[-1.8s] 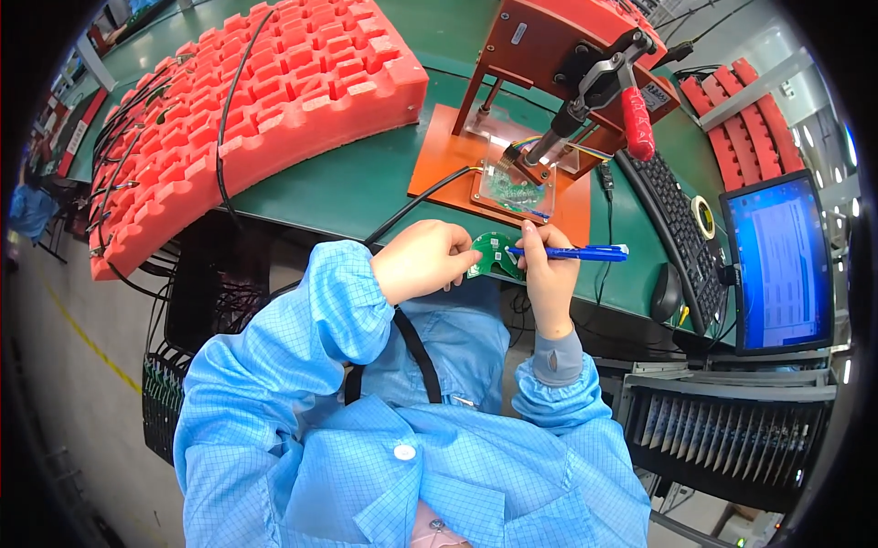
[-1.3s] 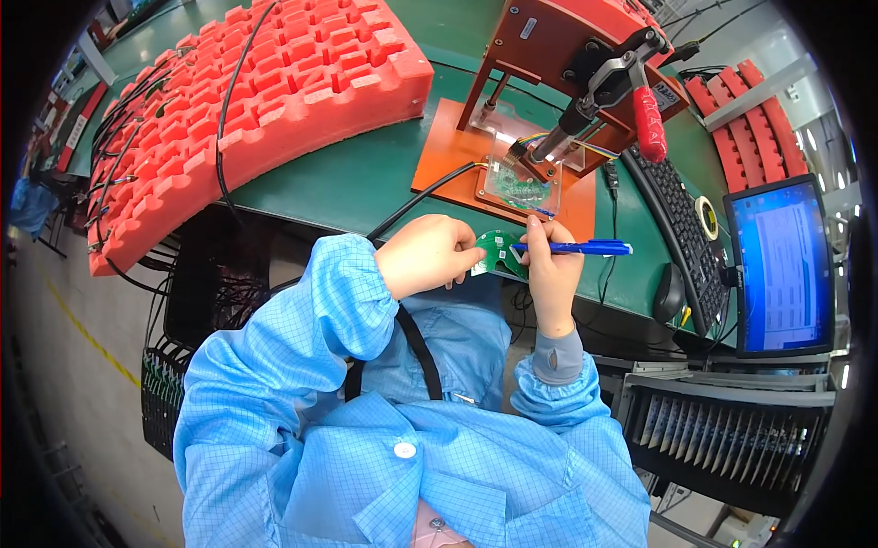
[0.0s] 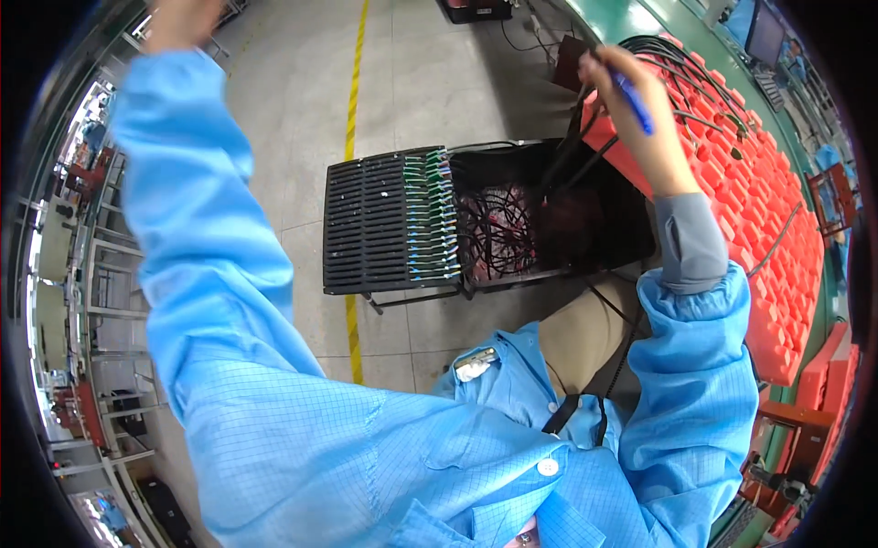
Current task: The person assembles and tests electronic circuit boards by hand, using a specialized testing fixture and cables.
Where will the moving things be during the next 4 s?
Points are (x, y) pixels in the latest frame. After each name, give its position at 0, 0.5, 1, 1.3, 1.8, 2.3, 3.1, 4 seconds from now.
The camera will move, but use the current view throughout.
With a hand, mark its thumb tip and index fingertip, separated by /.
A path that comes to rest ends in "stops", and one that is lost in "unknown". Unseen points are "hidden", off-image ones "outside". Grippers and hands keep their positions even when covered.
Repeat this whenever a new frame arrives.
blue marker pen: (628, 96) (546, 150) (527, 140) (524, 122) (527, 110) (544, 173) (536, 218) (537, 255)
green circuit board with black cable: hidden (395, 155) (441, 166) (451, 161) (419, 139) (438, 154) stops
right hand: (590, 62)/(588, 62) (561, 128)/(556, 119) (544, 121)/(539, 111) (530, 96)/(526, 86) (537, 87)/(532, 76) (553, 168)/(552, 146) (542, 209)/(546, 189) (541, 248)/(544, 229)

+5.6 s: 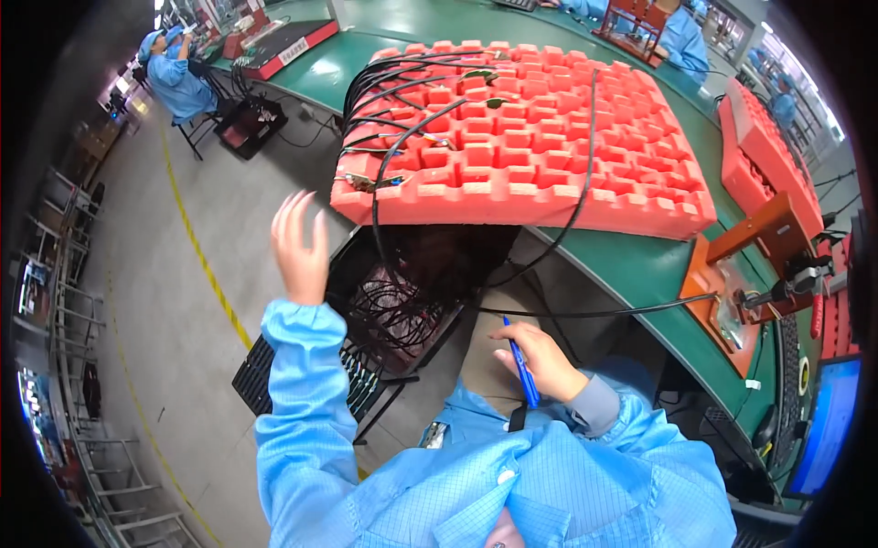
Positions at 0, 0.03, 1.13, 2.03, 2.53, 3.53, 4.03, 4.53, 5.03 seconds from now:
blue marker pen: (521, 364) (526, 367) (694, 403) (717, 393) (792, 377) hidden hidden (814, 353) (778, 380)
green circuit board with black cable: (368, 182) (368, 182) (680, 367) (655, 183) (666, 193) stops
red-handled toggle clamp lever: (840, 267) (840, 267) (840, 267) (840, 267) (840, 267) hidden hidden (826, 314) (802, 306)
left hand: (322, 216)/(309, 195) (342, 198)/(330, 178) (655, 367)/(658, 369) (621, 168)/(629, 163) (684, 281)/(702, 265) (710, 373)/(723, 327) (710, 368)/(723, 329) (679, 382)/(701, 336) (658, 330)/(684, 294)
right hand: (492, 361)/(493, 338) (497, 361)/(498, 339) (702, 378)/(694, 356) (705, 370)/(711, 348) (784, 336)/(812, 336) unknown

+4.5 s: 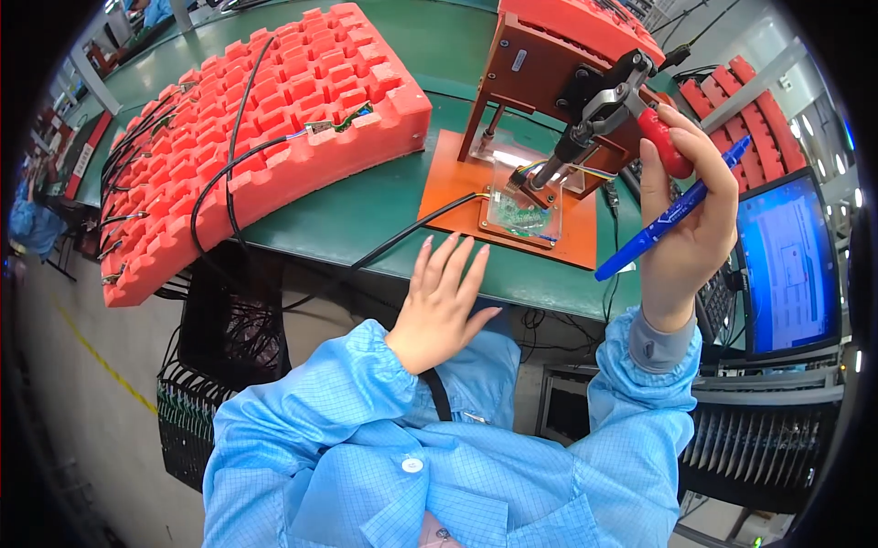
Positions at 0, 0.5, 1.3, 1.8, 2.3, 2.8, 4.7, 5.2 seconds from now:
blue marker pen: (669, 215) (665, 249) (662, 224) (638, 237) (632, 238) stops
red-handled toggle clamp lever: (664, 142) (592, 174) stops
left hand: (491, 311)/(486, 249) (408, 271)/(410, 218) (366, 255)/(372, 213) (370, 179)/(377, 160) (385, 201)/(389, 182) (386, 208)/(391, 188) unknown
right hand: (639, 144)/(670, 129) (662, 231)/(671, 226) (665, 209)/(674, 208) (644, 210)/(648, 214) (635, 211)/(639, 214) stops

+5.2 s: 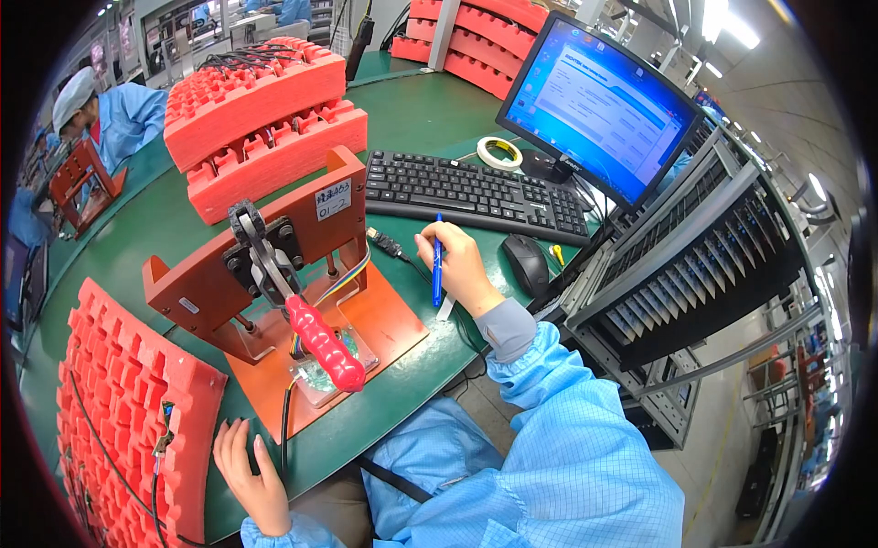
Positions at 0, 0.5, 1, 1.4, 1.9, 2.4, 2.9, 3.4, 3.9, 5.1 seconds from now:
blue marker pen: (438, 263) (442, 263) (446, 253) (413, 338) (319, 14) (331, 10) (358, 19) (388, 70) (468, 207) (444, 216)
red-handled toggle clamp lever: (325, 344) (325, 344) (325, 344) (325, 344) (232, 63) (229, 62) (236, 65) (249, 86) (284, 144) (322, 340)
right hand: (419, 239)/(425, 239) (420, 240)/(427, 241) (413, 242)/(418, 207) (347, 313)/(337, 299) (222, 16)/outside (222, 7)/outside (248, 3)/outside (253, 8)/outside (284, 106)/(263, 52) (443, 206)/(444, 201)

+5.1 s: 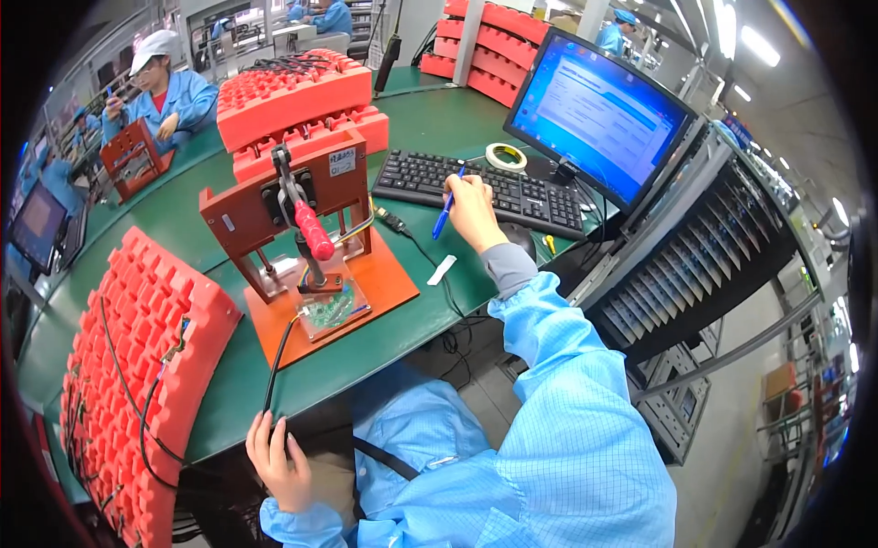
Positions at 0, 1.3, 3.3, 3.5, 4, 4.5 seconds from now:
blue marker pen: (447, 205) (437, 219) (452, 208) (456, 211) (446, 219) (455, 243)
left hand: (285, 440)/(281, 422) (240, 376)/(238, 363) (72, 425)/(72, 423) (80, 431)/(79, 427) unknown
right hand: (447, 197)/(448, 192) (430, 204)/(439, 204) (444, 193)/(449, 194) (445, 195)/(451, 196) (440, 196)/(446, 196) (444, 214)/(452, 214)

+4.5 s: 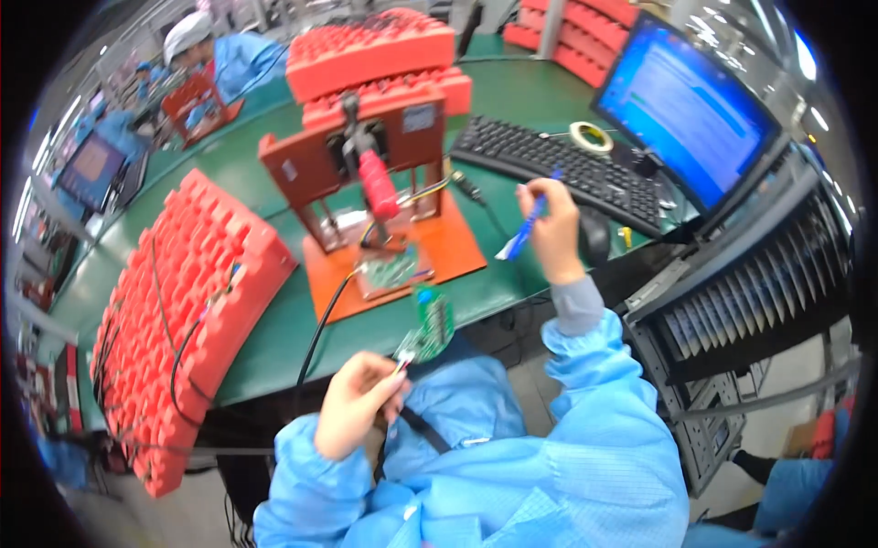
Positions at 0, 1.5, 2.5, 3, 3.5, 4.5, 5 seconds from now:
blue marker pen: (530, 222) (515, 241) (431, 244) (412, 239) (357, 6) outside (428, 33)
green circuit board with black cable: (428, 326) (431, 290) (404, 302) (405, 298) (404, 289) (388, 337) (377, 340)
red-handled toggle clamp lever: (377, 185) (377, 185) (377, 192) (376, 195) (345, 23) (357, 37) (366, 48)
left hand: (397, 379)/(392, 377) (407, 292)/(403, 284) (365, 312)/(363, 306) (365, 309)/(362, 302) (353, 307)/(356, 303) (361, 263)/(361, 274) (364, 267)/(355, 273)
right hand: (521, 190)/(529, 190) (461, 220)/(463, 217) (392, 238)/(393, 199) (381, 221)/(368, 218) (329, 20)/(328, 5) outside outside

